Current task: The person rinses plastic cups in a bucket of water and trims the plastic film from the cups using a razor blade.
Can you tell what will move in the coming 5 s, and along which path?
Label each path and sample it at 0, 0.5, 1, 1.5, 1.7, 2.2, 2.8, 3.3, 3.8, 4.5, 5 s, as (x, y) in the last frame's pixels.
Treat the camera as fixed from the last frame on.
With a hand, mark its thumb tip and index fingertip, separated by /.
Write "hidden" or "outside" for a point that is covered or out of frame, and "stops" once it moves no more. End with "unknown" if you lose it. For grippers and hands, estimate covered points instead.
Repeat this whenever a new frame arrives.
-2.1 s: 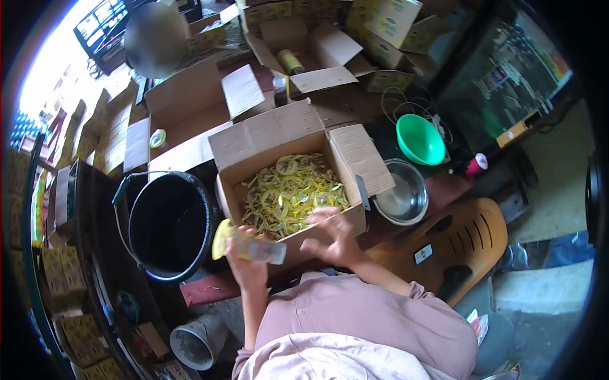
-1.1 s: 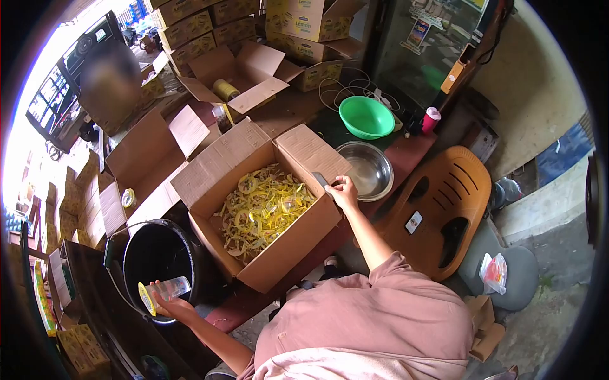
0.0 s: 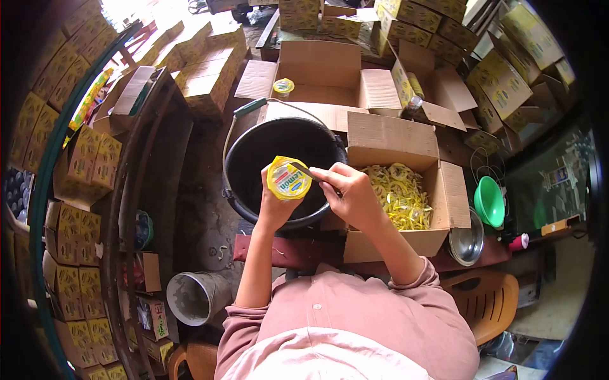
razor blade: (306, 172) (287, 171) (285, 168) (286, 169) (287, 169) (296, 182) (302, 174) (288, 180) (290, 181) (296, 179) (360, 166)
left hand: (305, 189)/(283, 166) (302, 189)/(282, 167) (304, 191)/(282, 167) (305, 191)/(282, 167) (305, 192)/(282, 166) (304, 190)/(280, 164) (307, 200)/(291, 168) (308, 201)/(295, 168) (308, 202)/(295, 169) (310, 200)/(296, 169) (304, 197)/(290, 168)
right hand: (325, 186)/(313, 170) (306, 188)/(296, 174) (303, 190)/(294, 175) (306, 190)/(297, 176) (307, 192)/(297, 177) (314, 200)/(303, 186) (333, 179)/(315, 176) (321, 184)/(299, 183) (320, 185)/(299, 186) (321, 179)/(306, 182) (371, 177)/(367, 160)

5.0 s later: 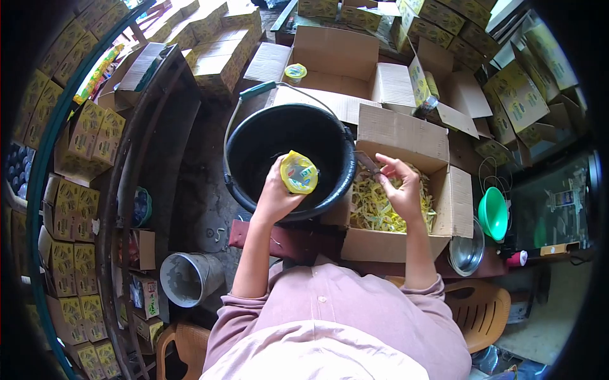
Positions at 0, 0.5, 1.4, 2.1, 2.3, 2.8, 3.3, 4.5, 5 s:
clear plastic cup with yellow film lid: (299, 174) (285, 185) (277, 187) (275, 187) (275, 186) (269, 171) (270, 182) (297, 188) (294, 188)
razor blade: (368, 163) (405, 202) (463, 244) (464, 237) (471, 237) (481, 231) (487, 227) stops
left hand: (306, 189)/(294, 158) (298, 192)/(298, 163) (287, 192)/(293, 162) (286, 191)/(291, 162) (287, 189)/(292, 160) (278, 182)/(284, 154) (292, 201)/(267, 179) (310, 201)/(281, 191) (307, 198)/(277, 190)
right hand: (379, 176)/(377, 158) (405, 212)/(406, 201) (464, 245)/(468, 240) (463, 240)/(467, 233) (472, 240)/(477, 234) (481, 236)/(487, 230) stops

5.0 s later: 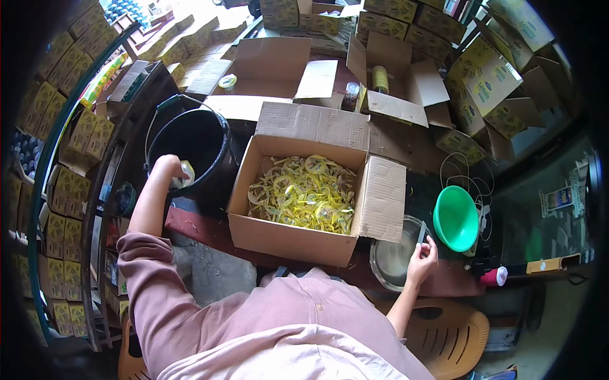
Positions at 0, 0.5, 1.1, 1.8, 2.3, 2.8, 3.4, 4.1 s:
clear plastic cup with yellow film lid: (183, 175) (185, 175) (183, 160) (175, 157) (176, 150) (209, 143) (253, 153) (253, 152)
razor blade: (422, 234) (425, 234) (431, 233) (437, 228) (422, 228) (375, 192) (274, 150) (264, 146)
left hand: (190, 182)/(172, 176) (193, 182)/(175, 176) (190, 155)/(177, 149) (183, 157)/(172, 156) (179, 166)/(167, 146) (217, 151)/(210, 133) (255, 175)/(243, 138) (253, 174)/(241, 139)
right hand: (420, 245)/(428, 236) (423, 245)/(431, 237) (428, 240)/(435, 234) (435, 234)/(440, 229) (419, 234)/(424, 229) (368, 199)/(382, 190) (297, 157)/(286, 146) (285, 154)/(268, 132)

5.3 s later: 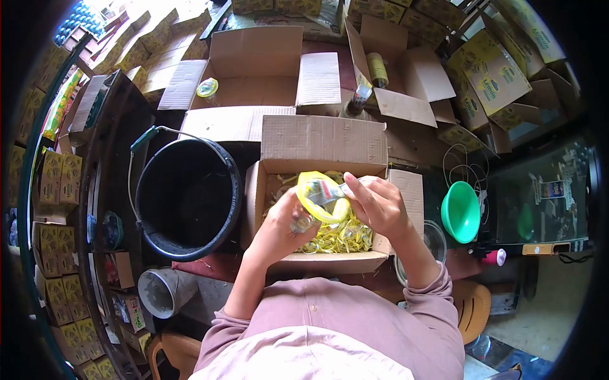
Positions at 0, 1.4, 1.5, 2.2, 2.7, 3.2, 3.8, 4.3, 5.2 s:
clear plastic cup with yellow film lid: (317, 201) (326, 266) (326, 271) (334, 227) (336, 236) (338, 239) (344, 252) (349, 267) (338, 293)
razor blade: (331, 194) (357, 224) (356, 229) (353, 245) (349, 245) (350, 253) (395, 238) (383, 240) (351, 258)
left hand: (320, 225)/(309, 192) (314, 288)/(340, 280) (308, 286)/(342, 283) (338, 247)/(319, 215) (339, 263)/(336, 224) (337, 270)/(342, 231) (342, 276)/(347, 234) (340, 303)/(351, 286) (307, 304)/(350, 310)
right hand: (350, 198)/(347, 172) (351, 240)/(348, 228) (349, 247)/(345, 241) (367, 229)/(372, 217) (374, 231)/(375, 224) (374, 234)/(380, 229) (378, 249)/(391, 242) (367, 256)/(371, 253) (357, 261)/(359, 258)

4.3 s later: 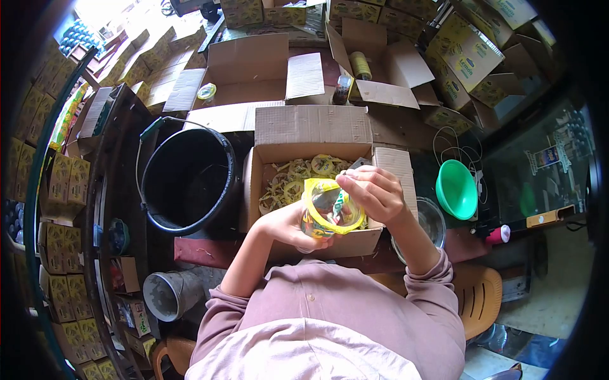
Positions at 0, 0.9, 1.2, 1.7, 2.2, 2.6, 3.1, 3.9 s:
clear plastic cup with yellow film lid: (329, 210) (316, 224) (318, 219) (308, 183) (296, 189) (295, 188) (306, 186) (304, 189)
razor blade: (352, 169) (326, 191) (337, 183) (352, 207) (358, 189) (360, 171) (345, 172) (340, 175)
left hand: (325, 248)/(334, 232) (287, 238)/(331, 244) (286, 237)/(329, 240) (310, 216)/(310, 164) (307, 223)/(287, 162) (311, 218)/(286, 160) (316, 209)/(296, 161) (312, 216)/(297, 163)
right hand: (343, 192)/(339, 175) (333, 194)/(333, 190) (346, 180)/(350, 179) (373, 204)/(352, 173) (369, 199)/(365, 192) (365, 182)/(365, 173) (342, 181)/(347, 170) (359, 178)/(352, 173)

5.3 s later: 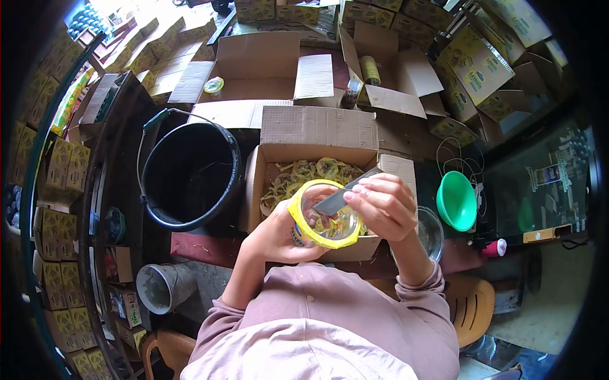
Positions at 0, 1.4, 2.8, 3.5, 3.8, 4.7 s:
clear plastic cup with yellow film lid: (322, 216) (318, 195) (313, 201) (321, 208) (315, 206) (315, 206)
razor blade: (343, 196) (355, 184) (357, 193) (360, 185) (362, 185) (352, 195)
left hand: (326, 244)/(334, 189) (324, 219)/(309, 171) (326, 228)/(317, 176) (330, 238)/(325, 185) (322, 231)/(321, 180) (316, 233)/(313, 179)
right hand: (354, 195)/(350, 192) (351, 200)/(357, 186) (350, 210)/(360, 197) (352, 206)/(361, 194) (353, 205)/(365, 190) (347, 210)/(356, 198)

